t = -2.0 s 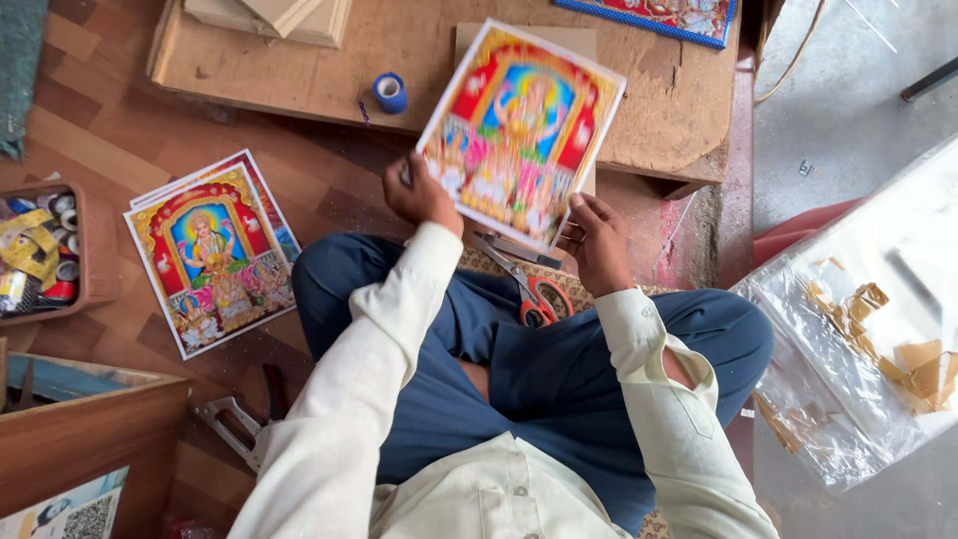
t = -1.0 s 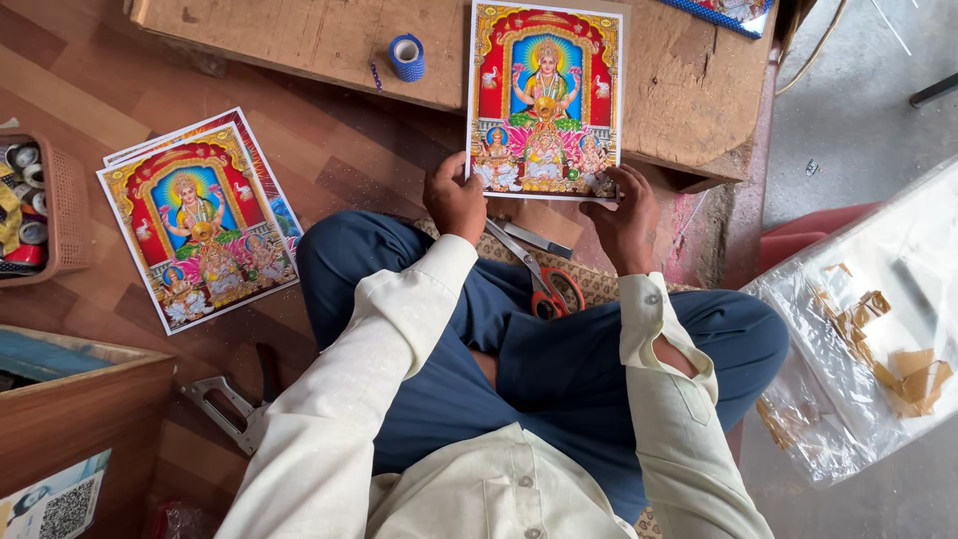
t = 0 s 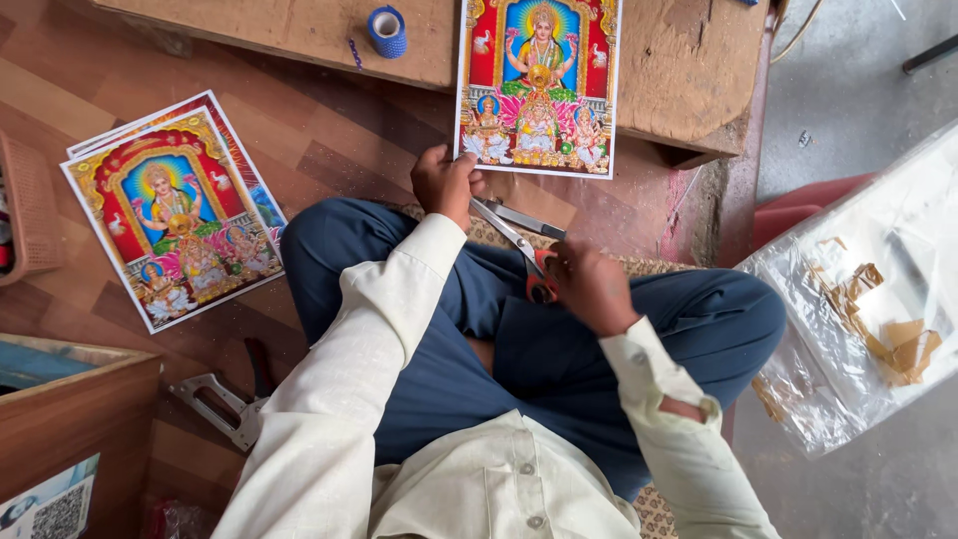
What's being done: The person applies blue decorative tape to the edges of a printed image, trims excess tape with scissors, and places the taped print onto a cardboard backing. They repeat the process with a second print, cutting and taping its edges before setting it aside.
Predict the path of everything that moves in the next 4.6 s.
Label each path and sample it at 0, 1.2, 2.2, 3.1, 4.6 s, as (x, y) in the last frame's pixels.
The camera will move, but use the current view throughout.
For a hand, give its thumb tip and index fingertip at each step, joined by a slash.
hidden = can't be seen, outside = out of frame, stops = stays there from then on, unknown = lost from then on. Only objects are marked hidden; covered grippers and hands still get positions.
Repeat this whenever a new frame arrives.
colorful goddess print with white border: (537, 78) (519, 88) (517, 87) (527, 106) (560, 117)
orange-handled scissors: (530, 255) (530, 263) (556, 258) (561, 266) (584, 249)
left hand: (470, 152)/(459, 143) (529, 179)/(527, 187) (551, 178)/(552, 176) (556, 196)/(557, 194) (571, 215)/(573, 212)
right hand: (557, 264)/(555, 250) (537, 286)/(541, 257) (554, 268)/(536, 263) (551, 275)/(544, 263) (581, 253)/(565, 260)

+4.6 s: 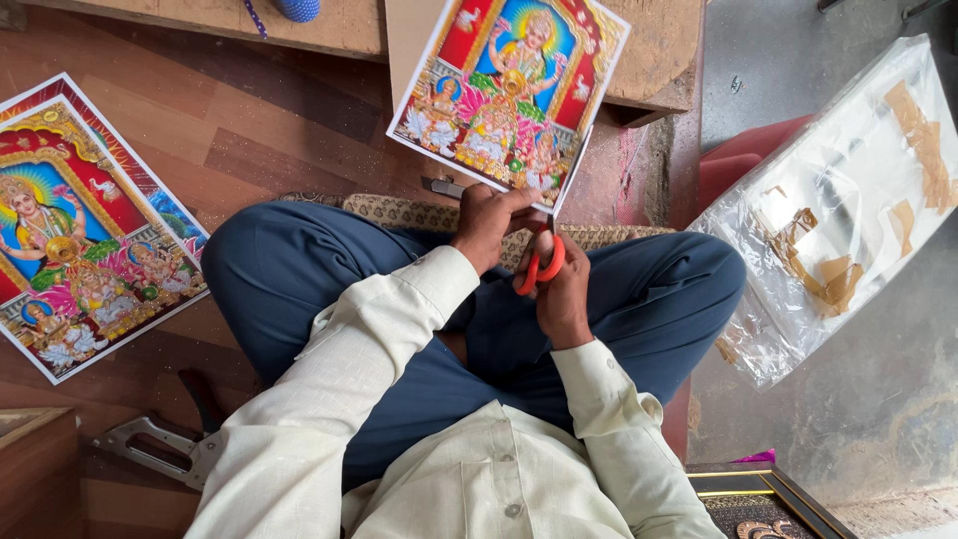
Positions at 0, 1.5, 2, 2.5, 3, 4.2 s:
colorful goddess print with white border: (510, 85) (513, 88) (520, 92) (525, 94) (525, 101) (458, 67)
orange-handled scissors: (551, 228) (571, 197) (588, 173) (602, 159) (609, 148) (591, 210)
left hand: (531, 191)/(532, 187) (538, 198)/(539, 183) (544, 204)/(545, 184) (543, 210)/(543, 188) (541, 212)/(539, 183) (396, 139)/(388, 146)
right hand: (548, 232)/(531, 239) (566, 195)/(551, 216) (589, 171)/(571, 188) (601, 158)/(589, 178) (608, 147)/(595, 164) (578, 220)/(566, 218)

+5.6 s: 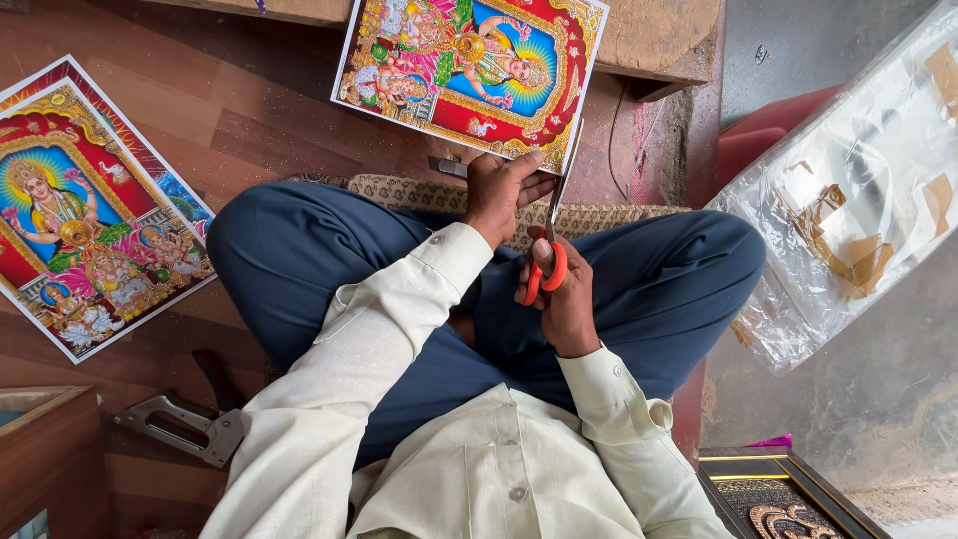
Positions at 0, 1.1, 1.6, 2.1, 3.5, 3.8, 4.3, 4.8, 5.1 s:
colorful goddess print with white border: (472, 54) (485, 58) (491, 64) (496, 68) (508, 73) (509, 76) (490, 26) (473, 38) (472, 39)
orange-handled scissors: (549, 228) (554, 225) (566, 207) (577, 191) (605, 164) (610, 158) (616, 173) (547, 231) (541, 229)
left hand: (536, 154)/(540, 149) (542, 160)/(545, 157) (545, 168)/(549, 167) (546, 178)/(548, 174) (550, 190)/(555, 173) (550, 194)/(550, 176) (434, 122)/(417, 123) (509, 145)/(512, 142) (515, 146)/(517, 141)
right hand: (542, 240)/(528, 231) (545, 236)/(528, 230) (557, 213)/(546, 231) (576, 195)/(556, 213) (605, 162)/(578, 172) (608, 157)/(587, 170) (600, 168)/(588, 189) (552, 243)/(523, 240) (542, 242)/(518, 238)

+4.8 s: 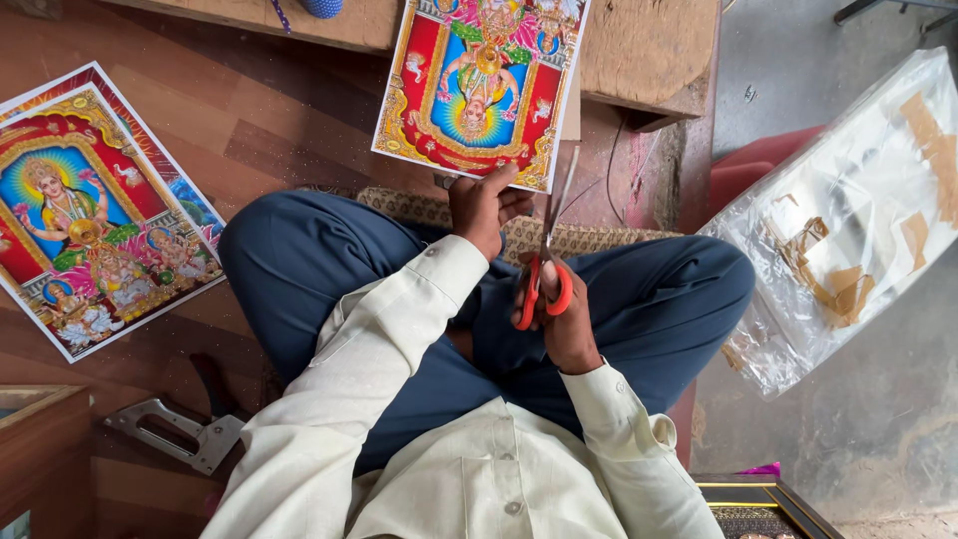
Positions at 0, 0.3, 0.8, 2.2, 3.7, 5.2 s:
colorful goddess print with white border: (482, 67) (481, 68) (479, 73) (519, 90) (527, 92) (540, 108)
orange-handled scissors: (546, 252) (540, 250) (540, 248) (556, 236) (580, 201) (613, 174)
left hand: (511, 169)/(515, 165) (518, 169)/(519, 165) (514, 172)/(515, 170) (532, 197)/(536, 189) (540, 202)/(540, 194) (544, 215)/(545, 192)
right hand: (551, 263)/(523, 260) (541, 262)/(517, 257) (532, 256)/(517, 252) (547, 241)/(531, 241) (580, 197)/(558, 214) (610, 171)/(595, 181)

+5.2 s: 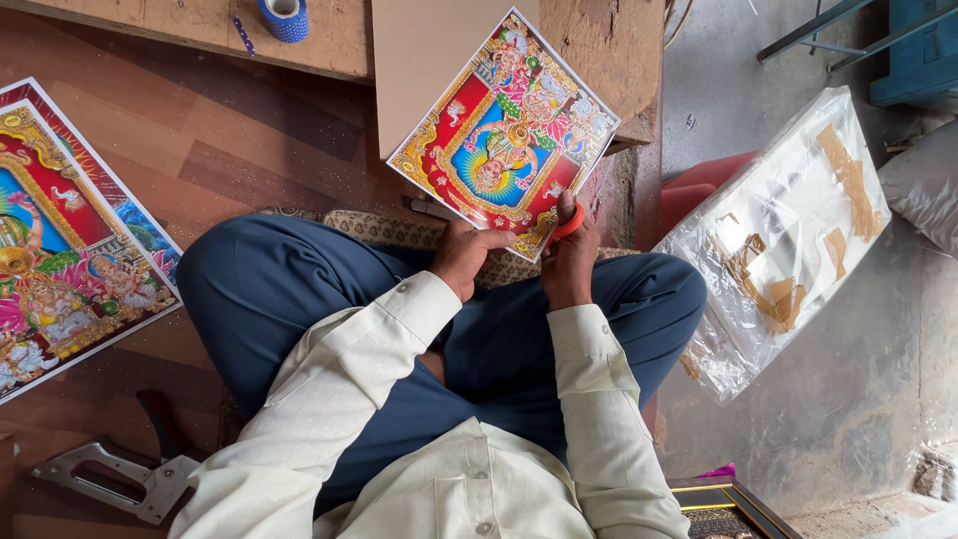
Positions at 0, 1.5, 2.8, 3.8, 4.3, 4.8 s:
colorful goddess print with white border: (504, 135) (470, 84) (455, 55) (453, 56) (452, 58) (461, 65)
orange-handled scissors: (575, 198) (532, 202) stops
left hand: (511, 237)/(511, 215) (371, 41)/(385, 5) (412, 162)/(415, 113) (422, 162)/(391, 108) (447, 142)/(414, 90) (681, 347)/(724, 331)
right hand: (571, 194)/(557, 204) (572, 156)/(561, 164) (508, 156)/(536, 134) (502, 168)/(538, 132) (685, 314)/(705, 311) (697, 374)/(675, 373)

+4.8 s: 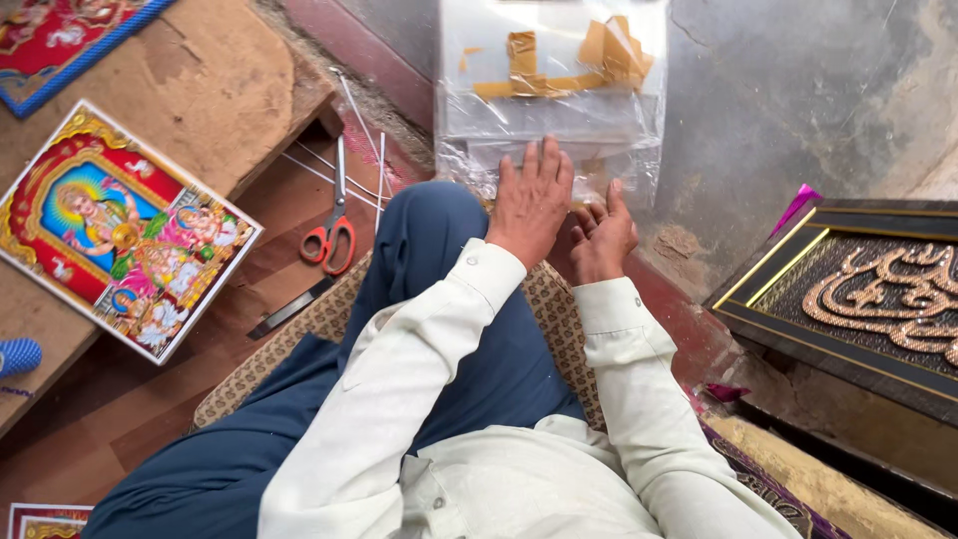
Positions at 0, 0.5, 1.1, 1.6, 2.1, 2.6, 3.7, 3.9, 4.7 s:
taped plastic bag of clear sheets: (551, 67) (550, 78) (554, 63) (553, 5) outside outside (547, 23) stops
clear plastic sheet: hidden hidden hidden hidden hidden hidden outside outside (83, 222)
left hand: (551, 193)/(565, 141) (540, 169)/(538, 154) (555, 148)/(558, 133) (564, 135)/(562, 123) (560, 125)/(560, 106) (556, 120)/(559, 98) (162, 301)/(144, 287) (56, 344)/(46, 349) (115, 318)/(75, 317)
right hand: (619, 180)/(604, 197) (639, 196)/(618, 208) (620, 158)/(607, 167) (519, 83)/(528, 60) outside outside outside outside (170, 300)/(143, 299)

